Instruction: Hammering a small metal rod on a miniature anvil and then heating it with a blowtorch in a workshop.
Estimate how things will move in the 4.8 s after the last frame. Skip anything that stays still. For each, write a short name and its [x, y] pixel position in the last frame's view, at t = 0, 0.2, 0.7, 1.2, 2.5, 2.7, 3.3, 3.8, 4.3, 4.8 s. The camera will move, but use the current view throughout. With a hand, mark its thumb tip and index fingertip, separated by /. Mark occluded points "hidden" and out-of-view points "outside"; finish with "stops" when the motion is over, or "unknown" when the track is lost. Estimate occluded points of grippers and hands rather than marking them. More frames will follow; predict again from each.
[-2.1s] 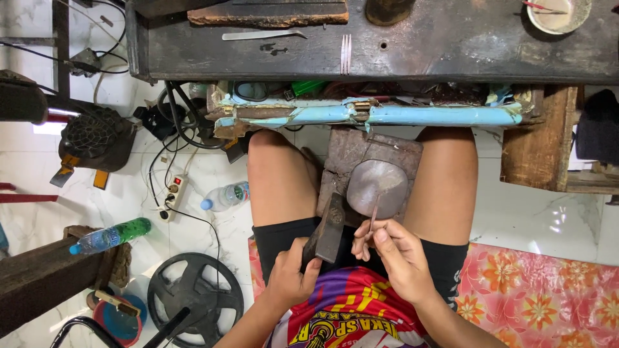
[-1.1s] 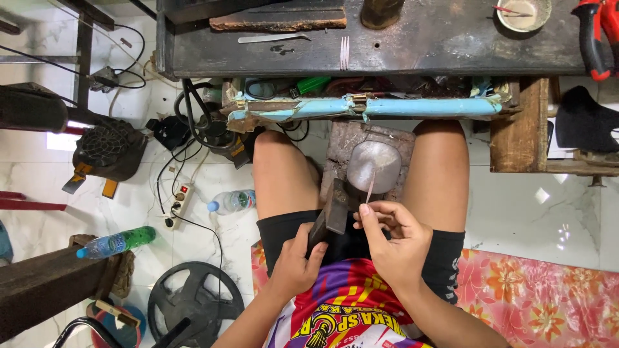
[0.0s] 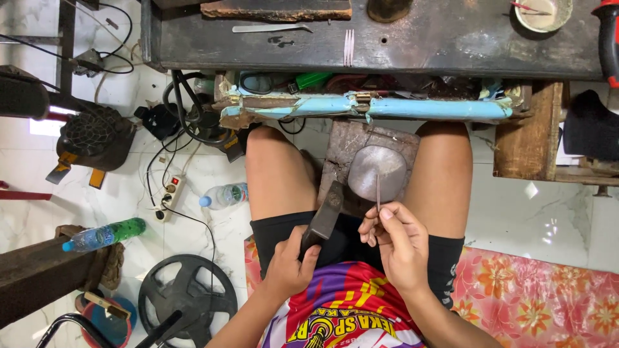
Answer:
dark-handled steel hammer: [320, 225] [320, 225] [319, 220] [344, 231] [351, 232] [348, 233] [349, 233] [315, 223] [323, 229] [322, 227]
left hand: [315, 246]/[315, 235] [314, 246]/[313, 234] [315, 248]/[321, 227] [332, 280]/[332, 233] [338, 281]/[340, 236] [335, 275]/[335, 233] [340, 277]/[342, 235] [314, 257]/[320, 229] [318, 252]/[315, 245] [317, 251]/[314, 248]
right hand: [385, 211]/[370, 219] [385, 217]/[374, 219] [374, 211]/[374, 216] [364, 211]/[357, 224] [362, 215]/[357, 224] [366, 211]/[361, 231] [368, 214]/[361, 227] [365, 211]/[355, 219] [370, 218]/[360, 218] [370, 222]/[370, 217]

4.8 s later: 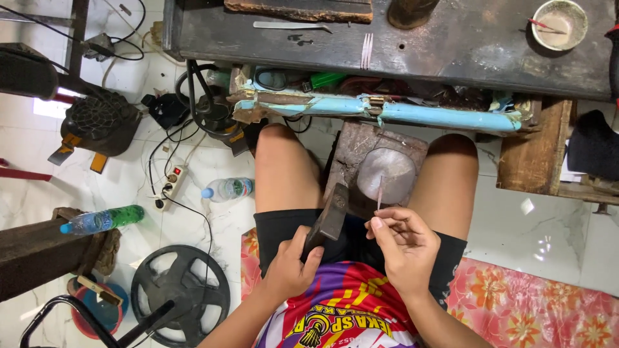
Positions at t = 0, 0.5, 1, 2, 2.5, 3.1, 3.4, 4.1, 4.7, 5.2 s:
dark-handled steel hammer: [326, 224] [325, 223] [342, 236] [355, 237] [354, 234] [357, 240] [356, 239] [355, 228] stops
left hand: [320, 247]/[316, 245] [319, 248]/[325, 233] [333, 278]/[334, 256] [350, 279]/[345, 248] [348, 275]/[346, 246] [349, 282]/[348, 251] [348, 283]/[346, 250] [348, 269]/[349, 247] stops
right hand: [376, 221]/[376, 216] [378, 219]/[376, 216] [372, 209]/[360, 220] [370, 219]/[361, 221] [370, 213]/[361, 224] [371, 219]/[361, 221] [369, 219]/[362, 224] [377, 212]/[369, 240] stops

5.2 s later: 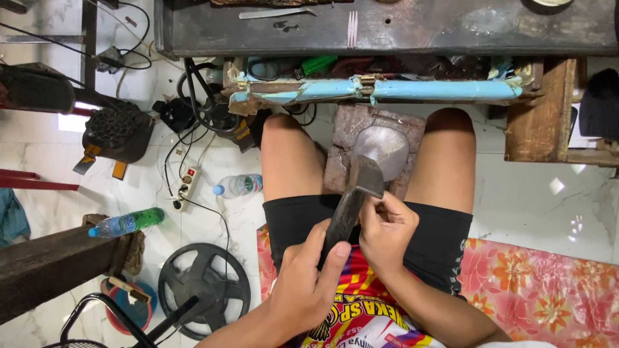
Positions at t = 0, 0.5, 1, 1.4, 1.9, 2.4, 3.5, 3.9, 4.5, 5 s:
dark-handled steel hammer: [348, 208] [345, 207] [336, 213] [330, 212] [333, 212] [328, 210] [316, 221] [319, 218] [309, 206] [325, 208]
small metal rod: hidden hidden [370, 171] [370, 172] [373, 177] [373, 175] [343, 190] [346, 190] [349, 195] [383, 172]
left hand: [341, 246]/[345, 224] [338, 244]/[348, 221] [329, 236]/[326, 226] [324, 231]/[323, 223] [327, 234]/[325, 225] [323, 230]/[326, 220] [312, 256]/[322, 230] [316, 252]/[322, 226] [309, 232]/[315, 212] [319, 231]/[318, 212]
right hand: [372, 193]/[367, 223] [368, 196]/[362, 220] [369, 188]/[360, 197] [370, 190]/[364, 197] [381, 192]/[368, 197] [367, 197]/[368, 197] [341, 202]/[334, 212] [344, 200]/[335, 219] [347, 214]/[342, 216] [379, 195]/[378, 196]

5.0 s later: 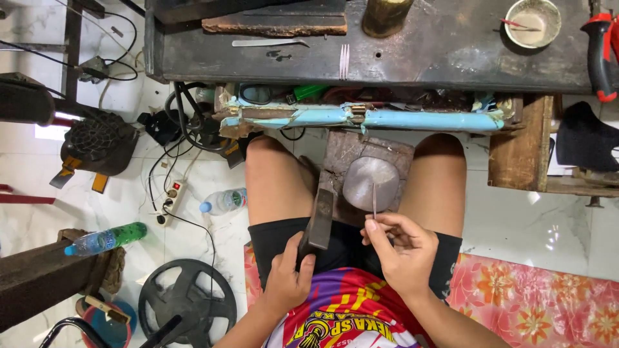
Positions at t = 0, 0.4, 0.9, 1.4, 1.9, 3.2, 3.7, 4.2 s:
right hand: [370, 224]/[369, 224] [382, 221]/[367, 225] [379, 223]/[367, 224] [367, 230]/[358, 225] [374, 232]/[374, 224] [365, 221]/[397, 197] [368, 218]/[369, 213] [378, 193]/[388, 153]

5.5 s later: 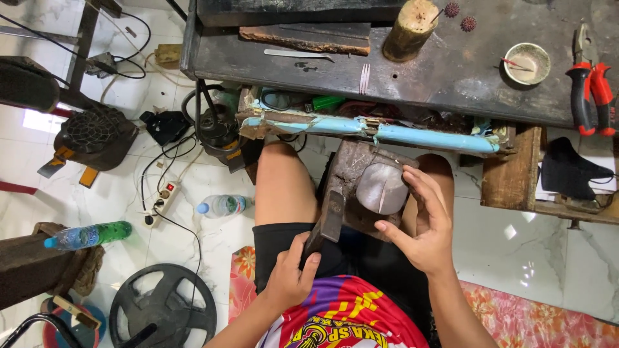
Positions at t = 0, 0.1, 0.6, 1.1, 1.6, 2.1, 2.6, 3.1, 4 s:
dark-handled steel hammer: [324, 227] [324, 226] [320, 221] [317, 222] [314, 245] [336, 226] [345, 197] stops
small metal rod: [382, 198] [382, 198] [382, 198] [382, 198] [382, 198] [382, 198] [380, 198] [376, 90] [369, 82]
left hand: [316, 254]/[317, 240] [316, 255]/[318, 240] [312, 255]/[311, 225] [312, 254]/[309, 223] [317, 239]/[313, 203] [361, 228]/[342, 171] [293, 146]/[296, 157] [299, 148]/[283, 163] [301, 152]/[287, 162]
right hand: [379, 221]/[405, 175] [378, 220]/[404, 176] [377, 217]/[387, 195] [379, 215]/[388, 196] [381, 219]/[391, 199] [384, 226]/[405, 183] [378, 212]/[385, 179] [380, 100]/[384, 64] [372, 93]/[374, 53]

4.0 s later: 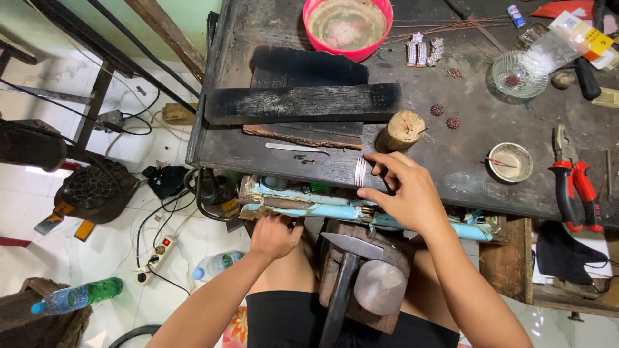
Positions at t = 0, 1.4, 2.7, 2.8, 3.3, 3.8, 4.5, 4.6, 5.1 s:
small metal rod: [364, 172] [363, 171] [359, 174] [357, 175] [323, 102] [313, 96] [301, 92] [302, 92] [329, 101]
bunch of small metal rods: [359, 171] [359, 170] [355, 174] [354, 175] [321, 100] [310, 94] [298, 91] [299, 92] [312, 97]
right hand: [367, 192]/[368, 156] [361, 189]/[360, 145] [351, 188]/[359, 142] [348, 189]/[360, 141] [307, 117]/[338, 69] [301, 105]/[334, 58] [292, 108]/[317, 56] [294, 109]/[318, 57] [314, 115]/[341, 63]

